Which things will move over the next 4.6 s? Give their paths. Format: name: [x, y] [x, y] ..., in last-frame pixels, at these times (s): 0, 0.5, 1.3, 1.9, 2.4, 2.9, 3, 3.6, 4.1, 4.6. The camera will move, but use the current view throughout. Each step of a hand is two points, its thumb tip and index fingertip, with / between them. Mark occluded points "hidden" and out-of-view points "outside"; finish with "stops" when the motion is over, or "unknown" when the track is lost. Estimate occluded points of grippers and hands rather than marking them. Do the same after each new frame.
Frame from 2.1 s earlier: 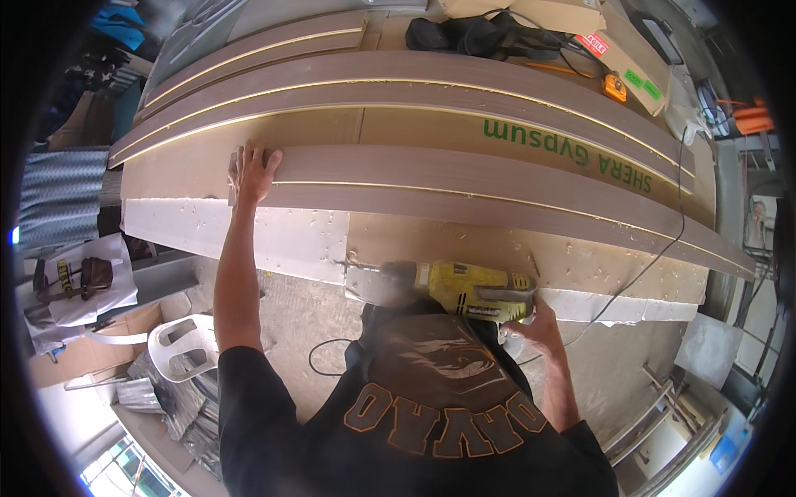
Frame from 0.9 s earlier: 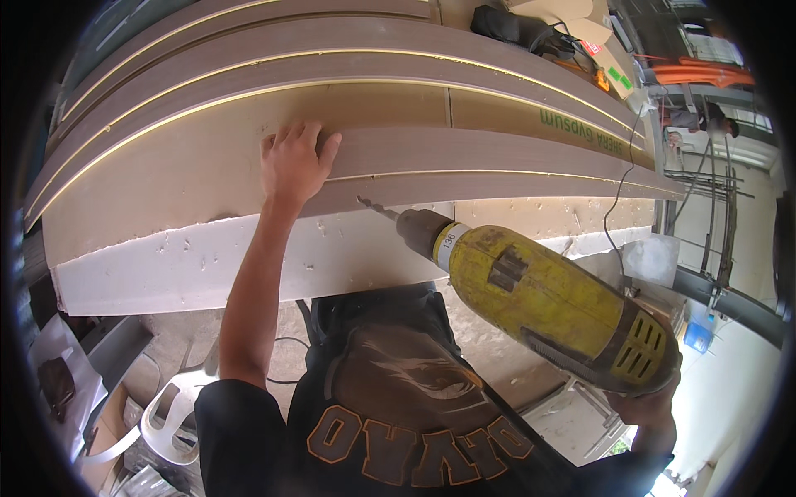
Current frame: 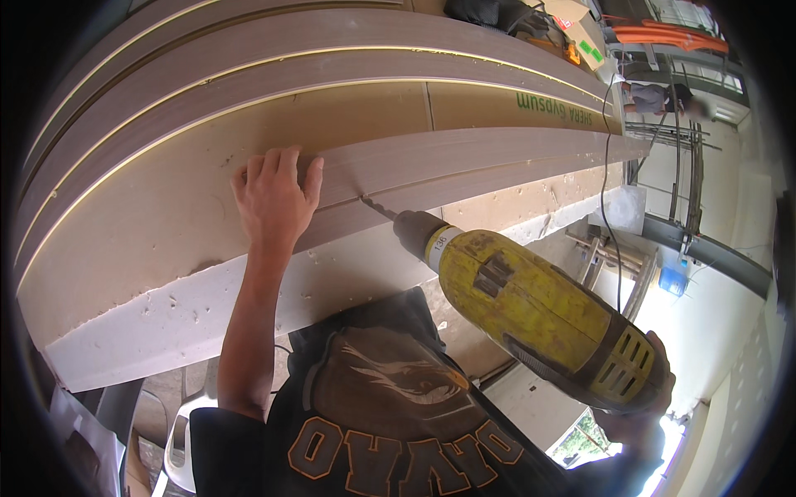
yellow corded electric drill: [532, 311] [512, 333] [500, 343] [505, 340] [509, 326] [510, 324] [509, 324] [508, 324] stops
left hand: [313, 161]/[294, 150] [310, 167]/[292, 153] [312, 170]/[294, 155] [315, 175]/[296, 151] [549, 380]/[603, 368] [555, 363]/[597, 363] [555, 365]/[597, 366] [542, 365]/[596, 355] [542, 376]/[584, 387] [532, 377]/[576, 388]
right hand: [586, 406]/[638, 341] [588, 413]/[621, 355] [593, 439]/[615, 336] [601, 409]/[625, 333] [619, 379]/[627, 350] [622, 379]/[630, 350] [620, 379]/[629, 350] [604, 401]/[625, 348] [599, 422]/[612, 353] [603, 399]/[622, 350]

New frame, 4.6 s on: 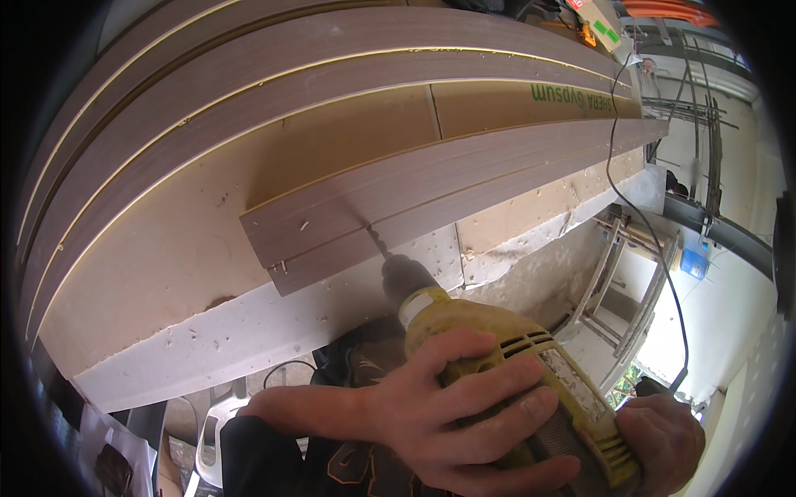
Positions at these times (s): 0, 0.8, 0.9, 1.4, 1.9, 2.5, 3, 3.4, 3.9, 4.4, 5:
yellow corded electric drill: [507, 389] [511, 385] [510, 386] [512, 384] [512, 385] [512, 384] [511, 384] [512, 385] [511, 385] [511, 384] [530, 409]
left hand: [525, 441]/[561, 462] [535, 445]/[565, 467] [531, 448]/[564, 464] [543, 425]/[567, 459] [545, 419]/[563, 463] [543, 424]/[568, 459] [541, 420]/[559, 465] [546, 417]/[562, 464] [534, 438]/[566, 462] [537, 436]/[566, 462] [578, 462]/[611, 493]
right hand: [593, 459]/[621, 413] [597, 465]/[624, 406] [596, 466]/[624, 408] [596, 456]/[623, 403] [596, 452]/[625, 402] [591, 465]/[625, 401] [593, 469]/[623, 403] [587, 467]/[624, 402] [581, 472]/[629, 402] [585, 475]/[627, 401] [613, 450]/[630, 405]

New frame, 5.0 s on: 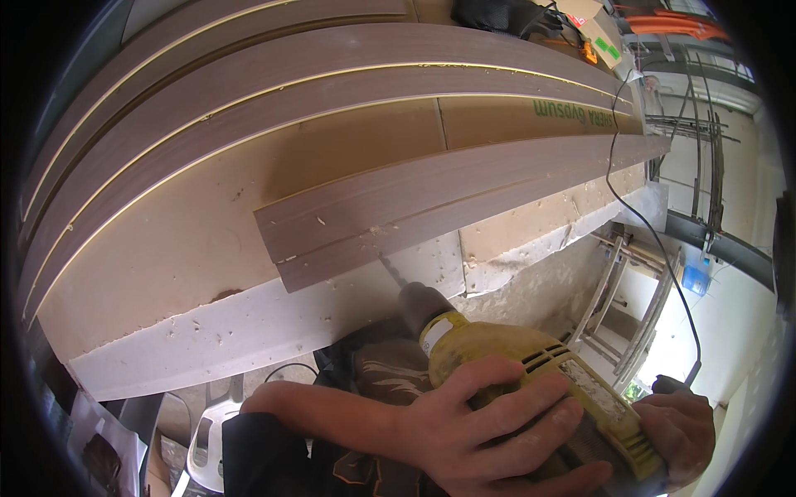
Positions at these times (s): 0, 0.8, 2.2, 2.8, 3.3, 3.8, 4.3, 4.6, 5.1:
yellow corded electric drill: [529, 400] [531, 392] [511, 373] stops
left hand: [579, 450]/[614, 478] [563, 446]/[605, 462] [532, 436]/[567, 447] [531, 420]/[571, 437] unknown
right hand: [614, 447]/[630, 399] [601, 452]/[621, 414] [608, 419]/[631, 390] [616, 414]/[621, 404] [612, 420]/[626, 409] [609, 429]/[623, 401] [593, 411]/[641, 390] [612, 426]/[626, 402] [611, 427]/[626, 402]

